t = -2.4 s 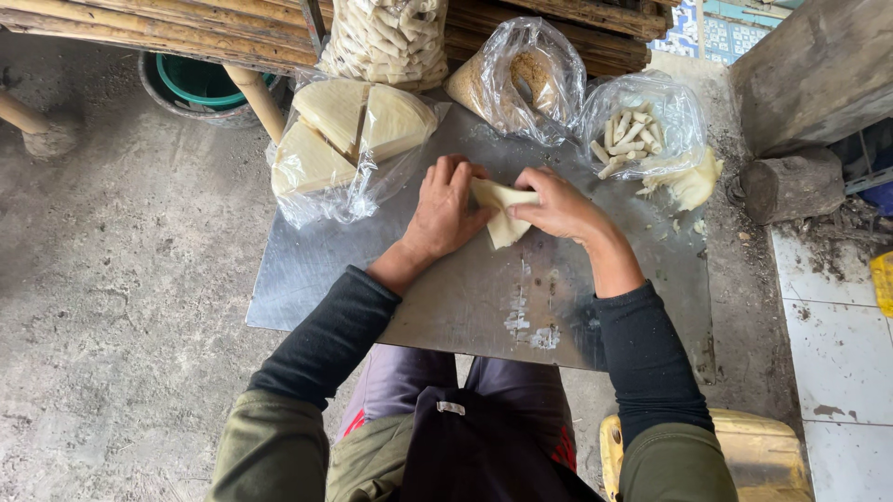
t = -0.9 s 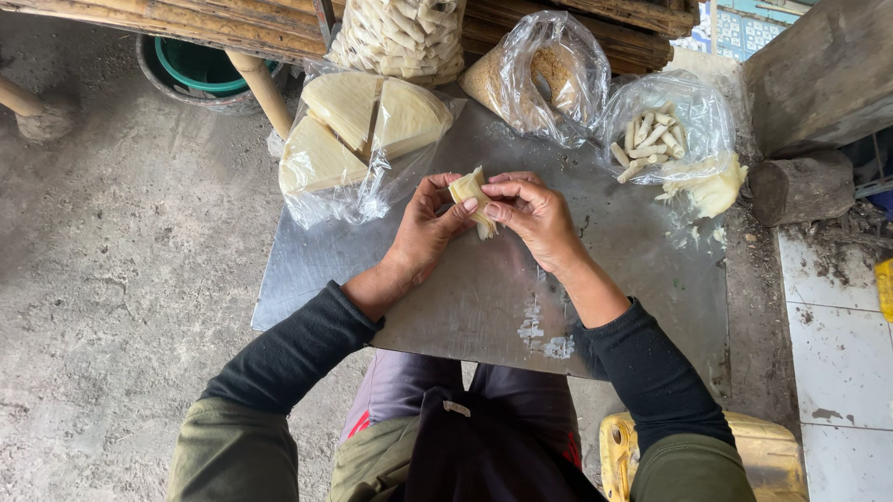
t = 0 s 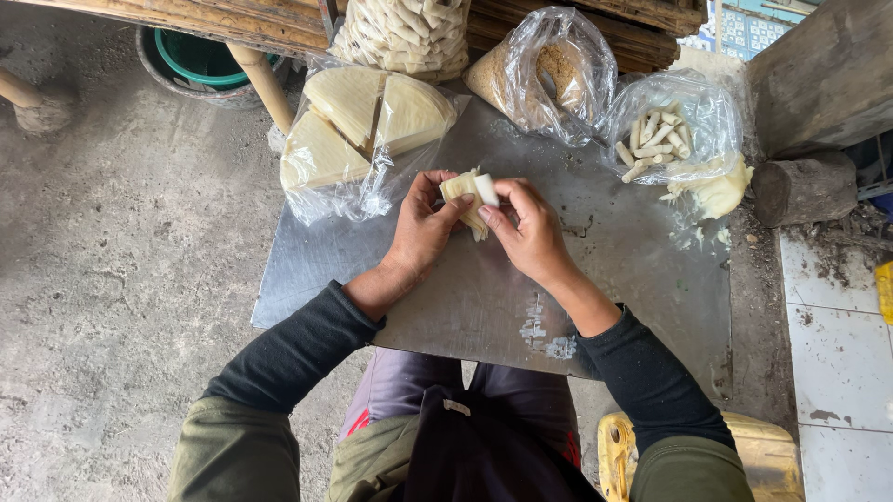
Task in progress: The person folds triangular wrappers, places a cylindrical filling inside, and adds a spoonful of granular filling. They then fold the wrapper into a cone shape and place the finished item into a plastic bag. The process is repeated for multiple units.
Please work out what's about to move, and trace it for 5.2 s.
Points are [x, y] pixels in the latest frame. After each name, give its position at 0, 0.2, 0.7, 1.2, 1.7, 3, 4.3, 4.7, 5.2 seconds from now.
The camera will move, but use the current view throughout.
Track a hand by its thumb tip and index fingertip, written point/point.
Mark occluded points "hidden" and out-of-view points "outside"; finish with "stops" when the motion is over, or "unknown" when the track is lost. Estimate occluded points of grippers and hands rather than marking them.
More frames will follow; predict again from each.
thin triangular wrapper: [486, 190] [490, 190] [536, 109] [488, 143] [479, 146] [474, 143] [474, 143] hidden hidden
left hand: [468, 197]/[456, 181] [467, 197]/[456, 182] [456, 193]/[446, 178] [456, 206]/[447, 191] [453, 207]/[446, 192] [462, 190]/[456, 171] [448, 194]/[440, 182] [454, 203]/[446, 191] [456, 202]/[448, 191]
right hand: [487, 207]/[491, 192] [495, 196]/[496, 193] [524, 130]/[526, 128] [490, 168]/[484, 157] [484, 172]/[474, 160] [477, 203]/[481, 174] [498, 152]/[496, 144] [486, 187]/[475, 163] [470, 196]/[465, 163]

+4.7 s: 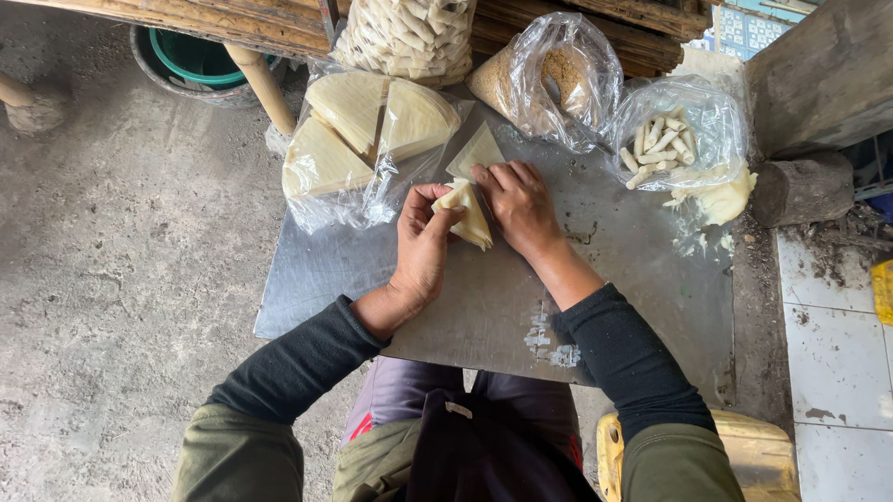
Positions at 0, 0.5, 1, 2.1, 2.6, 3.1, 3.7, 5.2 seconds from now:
stack of triangular wrappers: [466, 213] [469, 214] [469, 201] [468, 199] [463, 197] [447, 197] [435, 195] [448, 193]
thin triangular wrapper: hidden hidden hidden hidden hidden [515, 170] [478, 164] [481, 160]
left hand: [456, 207]/[448, 195] [458, 206]/[449, 195] [461, 198]/[453, 186] [468, 199]/[456, 180] [461, 196]/[450, 180] [446, 187]/[436, 176] [425, 183]/[415, 171] [440, 188]/[430, 174]
right hand: [488, 191]/[477, 166] [472, 200]/[467, 167] [498, 171]/[494, 151] [484, 193]/[486, 185] [488, 194]/[484, 181] [530, 157]/[528, 153] [488, 176]/[483, 163] [485, 178]/[482, 166]

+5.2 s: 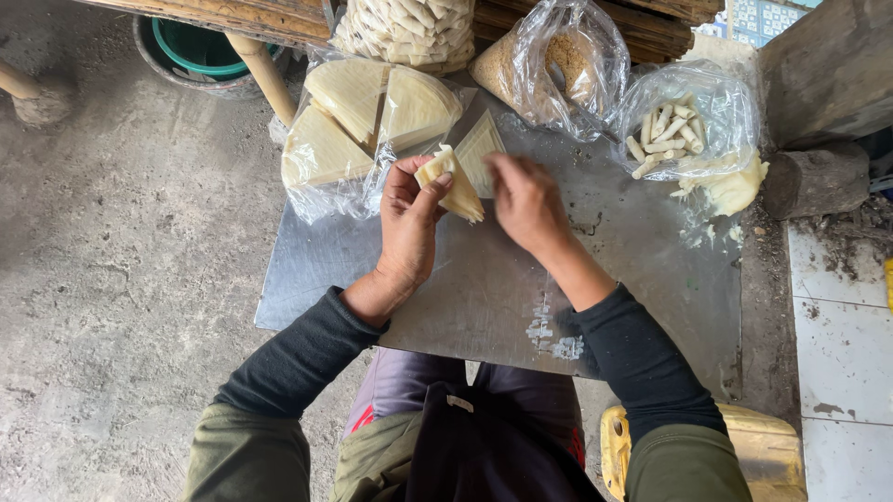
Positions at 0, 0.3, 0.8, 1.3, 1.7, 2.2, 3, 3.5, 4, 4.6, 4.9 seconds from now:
stack of triangular wrappers: [451, 184] [456, 177] [459, 179] [457, 181] [462, 182] [457, 191] [422, 173] [423, 176] [451, 181] [461, 188] [446, 185]
thin triangular wrapper: hidden hidden hidden hidden [473, 168] [482, 173] [478, 161] [479, 160] [482, 152] [482, 152] hidden
left hand: [443, 178]/[432, 164] [450, 178]/[446, 165] [457, 180]/[450, 166] [458, 182]/[446, 167] [470, 188]/[449, 172] [459, 183]/[443, 173] [409, 161]/[394, 155] [411, 163]/[397, 155] [445, 174]/[429, 162] [464, 185]/[449, 168] [448, 176]/[434, 165]
right hand: [489, 169]/[485, 156] [470, 199]/[479, 174] [471, 193]/[480, 174] [475, 191]/[478, 178] [483, 188]/[485, 180] [499, 175]/[494, 176] [486, 187]/[478, 172] [473, 205]/[467, 186] [498, 174]/[497, 160] [492, 180]/[488, 172] [520, 152]/[518, 151]

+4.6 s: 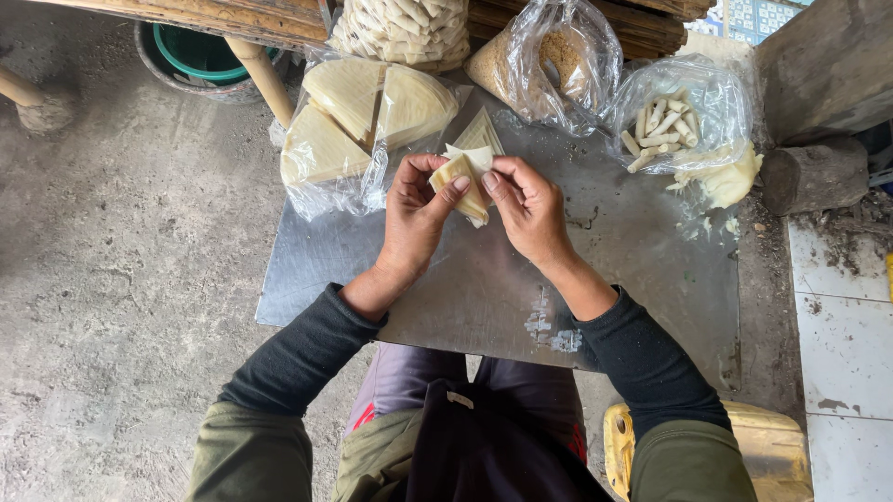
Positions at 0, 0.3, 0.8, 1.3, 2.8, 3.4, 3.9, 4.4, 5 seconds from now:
stack of triangular wrappers: [459, 185] [444, 183] [444, 178] [433, 172] [443, 176] [460, 175] [455, 181] [461, 185] [461, 186]
left hand: [462, 182]/[447, 166] [446, 174]/[432, 164] [440, 169]/[427, 159] [425, 163]/[410, 153] [438, 167]/[425, 157] [461, 181]/[453, 159] [459, 180]/[445, 164] [464, 185]/[452, 169] [461, 185]/[452, 167]
right hand: [489, 177]/[486, 169] [517, 149]/[515, 148] [519, 150]/[518, 148] [484, 188]/[481, 175] [480, 193]/[481, 178] [473, 192]/[481, 170] [477, 192]/[479, 182] [485, 184]/[482, 182] [486, 186]/[486, 184]

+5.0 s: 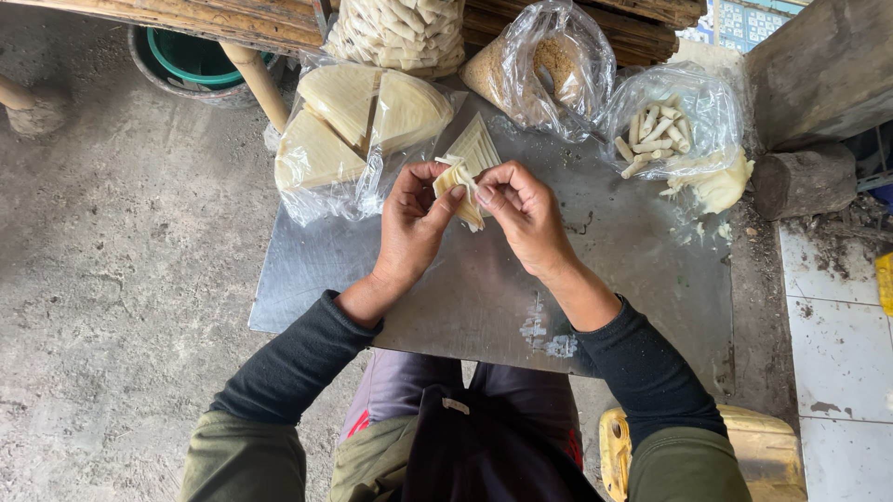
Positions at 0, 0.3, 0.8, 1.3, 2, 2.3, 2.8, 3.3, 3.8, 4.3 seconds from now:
stack of triangular wrappers: [456, 191] [452, 187] [434, 175] [410, 161] [414, 162] [416, 163] [432, 169] [456, 186] [422, 166] [421, 165]
thin triangular wrapper: hidden [466, 183] [520, 159] [469, 183] [467, 184] [467, 185] [466, 208] [466, 208] [466, 208] hidden
thin triangular wrapper: hidden hidden hidden hidden hidden hidden hidden [477, 177] [518, 146] [464, 191]
left hand: [456, 190]/[448, 172] [456, 190]/[446, 174] [421, 169]/[410, 157] [395, 155]/[382, 145] [401, 158]/[384, 145] [401, 159]/[387, 147] [421, 167]/[409, 153] [457, 192]/[448, 171] [415, 163]/[402, 152] [411, 161]/[399, 149]
right hand: [481, 191]/[481, 189] [476, 201]/[479, 190] [525, 150]/[525, 146] [480, 201]/[474, 187] [463, 224]/[458, 209] [462, 224]/[458, 210] [475, 194]/[479, 183] [484, 187]/[488, 181] [529, 158]/[532, 149] [463, 220]/[460, 209]

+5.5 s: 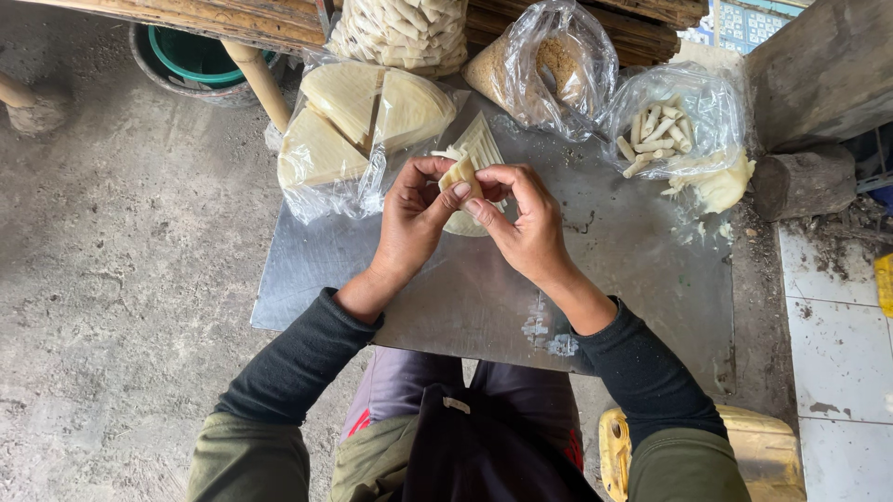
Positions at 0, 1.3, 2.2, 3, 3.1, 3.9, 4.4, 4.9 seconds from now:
stack of triangular wrappers: [462, 180] [420, 168] [421, 168] [465, 182] [466, 184] [463, 199] [430, 176] [412, 166]
thin triangular wrapper: hidden [495, 168] [465, 201] [466, 226] [466, 226] [466, 226] [466, 226] hidden
thin triangular wrapper: hidden hidden hidden hidden hidden [480, 185] [524, 161] [465, 206]
left hand: [460, 188]/[452, 169] [410, 159]/[399, 150] [413, 160]/[400, 151] [460, 186]/[458, 168] [461, 187]/[460, 167] [463, 192]/[455, 177] [424, 166]/[412, 158] [402, 155]/[390, 146]
right hand: [470, 202]/[480, 177] [498, 177]/[498, 171] [459, 241]/[454, 227] [477, 199]/[487, 174] [480, 193]/[487, 173] [487, 194]/[488, 186] [529, 165]/[532, 160] [462, 242]/[457, 230]

